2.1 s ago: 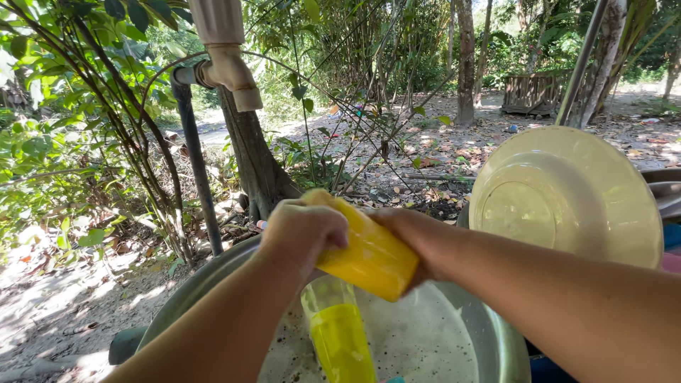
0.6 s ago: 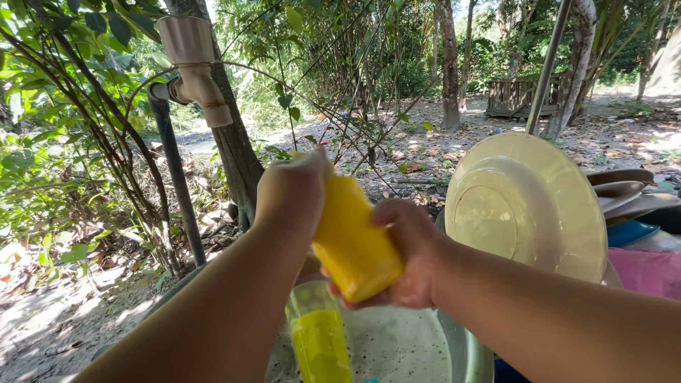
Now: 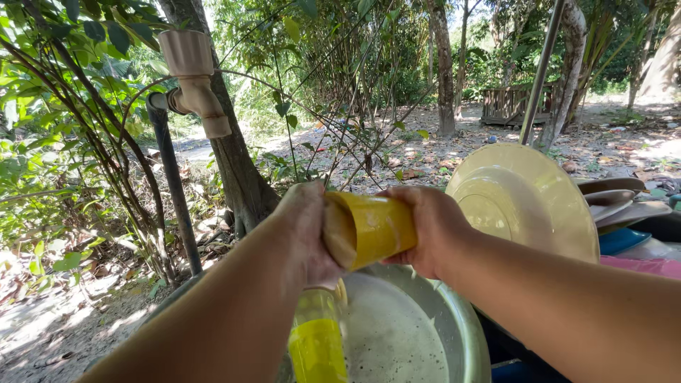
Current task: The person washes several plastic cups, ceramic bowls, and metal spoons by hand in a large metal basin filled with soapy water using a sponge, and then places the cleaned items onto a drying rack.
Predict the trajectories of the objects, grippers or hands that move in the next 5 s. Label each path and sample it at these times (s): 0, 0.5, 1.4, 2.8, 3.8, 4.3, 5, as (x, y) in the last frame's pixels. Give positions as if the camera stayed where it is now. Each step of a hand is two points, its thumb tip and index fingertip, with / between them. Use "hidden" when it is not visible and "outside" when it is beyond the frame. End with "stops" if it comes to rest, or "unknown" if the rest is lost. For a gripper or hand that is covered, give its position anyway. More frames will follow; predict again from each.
golden yellow plastic cup: (370, 228) (400, 227) (539, 149) outside (654, 291) stops
lemon yellow plastic cup: (317, 352) (317, 352) (317, 352) (317, 352) (317, 352) (307, 368) (314, 320)
translucent pale plastic cup: (318, 305) (318, 305) (318, 305) (318, 305) (318, 305) (318, 305) (277, 298)
yellow sponge: hidden (359, 205) (513, 241) (653, 182) (268, 243) (223, 290) (255, 311)
left hand: (333, 176)/(350, 207) (372, 232)/(367, 228) (477, 198)/(497, 198) (639, 142)/(658, 155) (292, 248)/(261, 244) (242, 297)/(215, 283) (264, 283)/(267, 286)
right hand: (396, 189)/(379, 199) (400, 215)/(388, 233) (531, 166)/(579, 99) outside (364, 270)/(377, 252) (301, 350)/(318, 289) (314, 286)/(291, 303)

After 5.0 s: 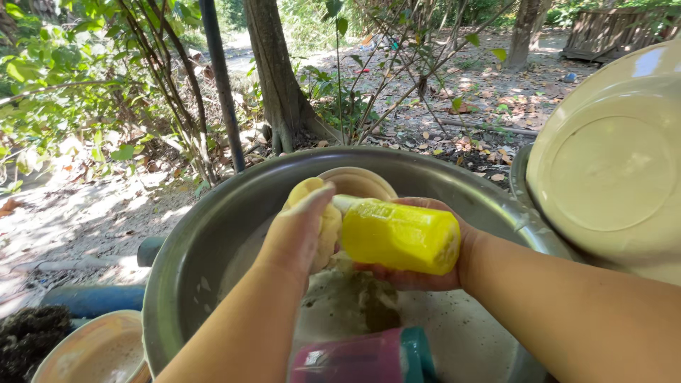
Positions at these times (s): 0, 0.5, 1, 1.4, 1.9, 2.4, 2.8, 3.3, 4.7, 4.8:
lemon yellow plastic cup: (400, 237) (446, 226) (440, 198) (470, 170) (473, 173) (489, 108) (508, 139) (512, 158) outside outside
translucent pale plastic cup: (345, 207) (319, 251) (369, 303) stops
yellow sponge: (316, 218) (272, 194) (391, 109) (413, 96) hidden hidden hidden (364, 51) hidden hidden
left hand: (330, 188)/(330, 193) (288, 189)/(281, 183) (397, 103)/(388, 127) (395, 70)/(404, 86) (422, 62)/(420, 86) (394, 66)/(427, 94) (474, 121)/(461, 130) (411, 61)/(413, 75) outside outside
right hand: (388, 200)/(355, 217) (434, 180)/(397, 218) (443, 159)/(390, 169) (483, 134)/(399, 145) (492, 140)/(412, 149) (521, 69)/(481, 74) (491, 91)/(477, 118) (512, 137)/(437, 133) unknown

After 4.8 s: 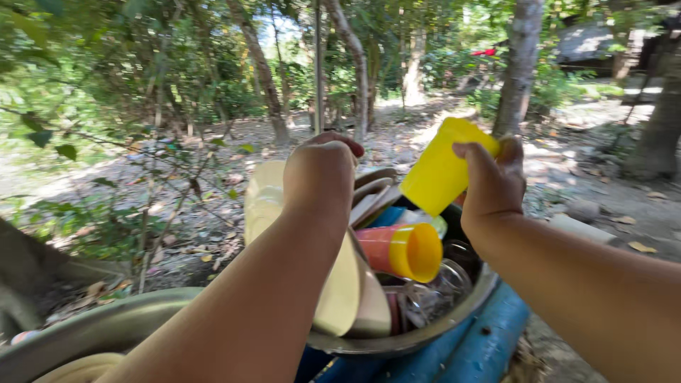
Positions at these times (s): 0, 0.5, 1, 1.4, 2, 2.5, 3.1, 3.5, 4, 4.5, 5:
lemon yellow plastic cup: (447, 166) (456, 226) (420, 228) (422, 252) (364, 299) hidden hidden hidden hidden hidden hidden
small beige bowl: (80, 370) (80, 370) (80, 370) (80, 370) (80, 370) (80, 370) outside outside (59, 329) outside outside
yellow sponge: hidden hidden (346, 162) (333, 164) (116, 214) outside outside outside outside hidden hidden
left hand: (342, 159)/(364, 149) (356, 166)/(373, 166) (351, 177)/(366, 180) (342, 184)/(357, 184) (138, 230)/(154, 229) outside outside outside outside (126, 346)/(125, 317) outside
right hand: (462, 144)/(484, 143) (472, 210)/(489, 213) (426, 251)/(434, 237) (417, 275)/(420, 244) (165, 270)/(172, 225) outside/(120, 348) outside (107, 361)/(114, 343) (114, 288)/(113, 271) (85, 300)/(70, 334) (39, 328)/(38, 367)

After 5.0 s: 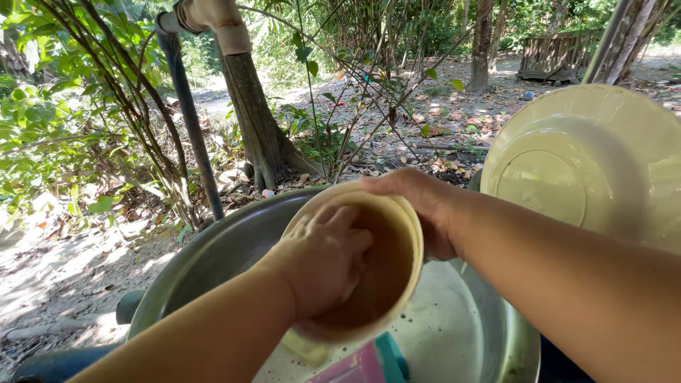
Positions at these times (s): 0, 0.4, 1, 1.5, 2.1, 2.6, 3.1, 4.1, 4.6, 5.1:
small beige bowl: (356, 261) (358, 222) (365, 230) (371, 237) (405, 170) (398, 201) (400, 215) (352, 107) (397, 196) (458, 164)
yellow sponge: hidden hidden (403, 253) (390, 221) (369, 166) (308, 151) (373, 127) (348, 238) (347, 136) hidden
left hand: (363, 258)/(363, 248) (410, 225)/(382, 227) (408, 261)/(382, 253) (338, 199)/(325, 203) (398, 188)/(389, 133) (290, 142)/(324, 147) (376, 123)/(380, 142) (326, 163)/(348, 158) (366, 123)/(350, 122) (378, 134)/(390, 122)
right hand: (371, 181)/(354, 210) (388, 167)/(365, 188) (395, 156)/(371, 182) (415, 182)/(388, 233) (436, 143)/(394, 139) (420, 133)/(386, 145) (383, 152)/(353, 161) (379, 137)/(362, 112) (395, 125)/(359, 141) (435, 109)/(388, 132)

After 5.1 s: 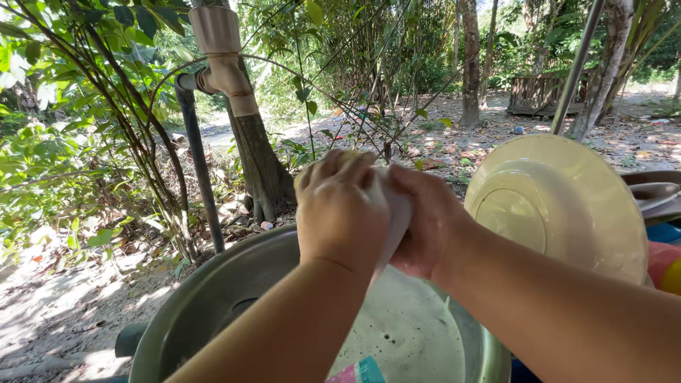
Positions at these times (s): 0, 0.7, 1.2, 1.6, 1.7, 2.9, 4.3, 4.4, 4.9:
small beige bowl: (387, 213) (421, 159) (605, 83) outside (669, 171) hidden hidden hidden hidden
yellow sponge: hidden hidden (496, 151) (578, 161) (579, 164) (503, 173) hidden hidden hidden
left hand: (354, 176)/(365, 165) (363, 202)/(381, 187) (475, 116)/(493, 120) (573, 131)/(581, 141) (575, 137)/(581, 143) (487, 144)/(490, 138) (264, 281)/(254, 282) (276, 284)/(265, 286) (283, 275)/(276, 283)
right hand: (396, 158)/(362, 174) (450, 147)/(408, 133) outside/(679, 57) outside outside (602, 91)/(600, 78) (354, 305)/(353, 292) (349, 312)/(341, 301) (327, 325)/(322, 289)

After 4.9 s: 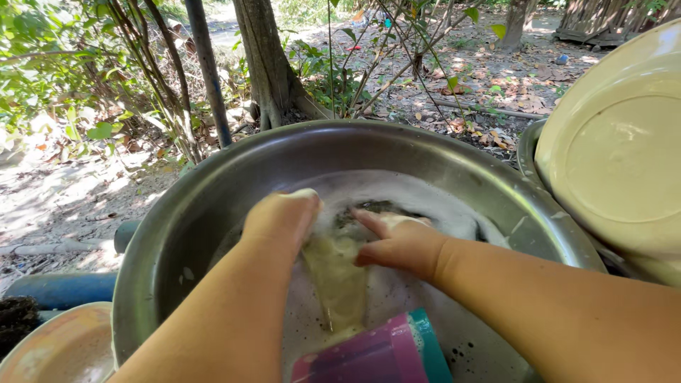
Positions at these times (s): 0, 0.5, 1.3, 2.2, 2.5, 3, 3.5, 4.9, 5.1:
translucent pale plastic cup: (337, 281) (345, 260) (385, 155) (483, 116) (479, 122) (450, 105) (451, 131) outside (587, 31)
yellow sponge: hidden (278, 193) hidden (384, 93) (391, 89) (372, 3) hidden (448, 153) hidden
left hand: (313, 196)/(301, 205) (271, 168)/(272, 178) (361, 112)/(364, 118) outside/(393, 48) outside/(403, 53) outside/(394, 41) (558, 194)/(552, 100) (422, 96)/(463, 107) (428, 63)/(458, 75)
right hand: (361, 262)/(354, 218) (354, 253)/(364, 245) (406, 151)/(415, 73) (537, 103)/(418, 118) (526, 107)/(417, 128) (495, 87)/(436, 104) (472, 66)/(449, 91) (539, 77)/outside (585, 39)/outside

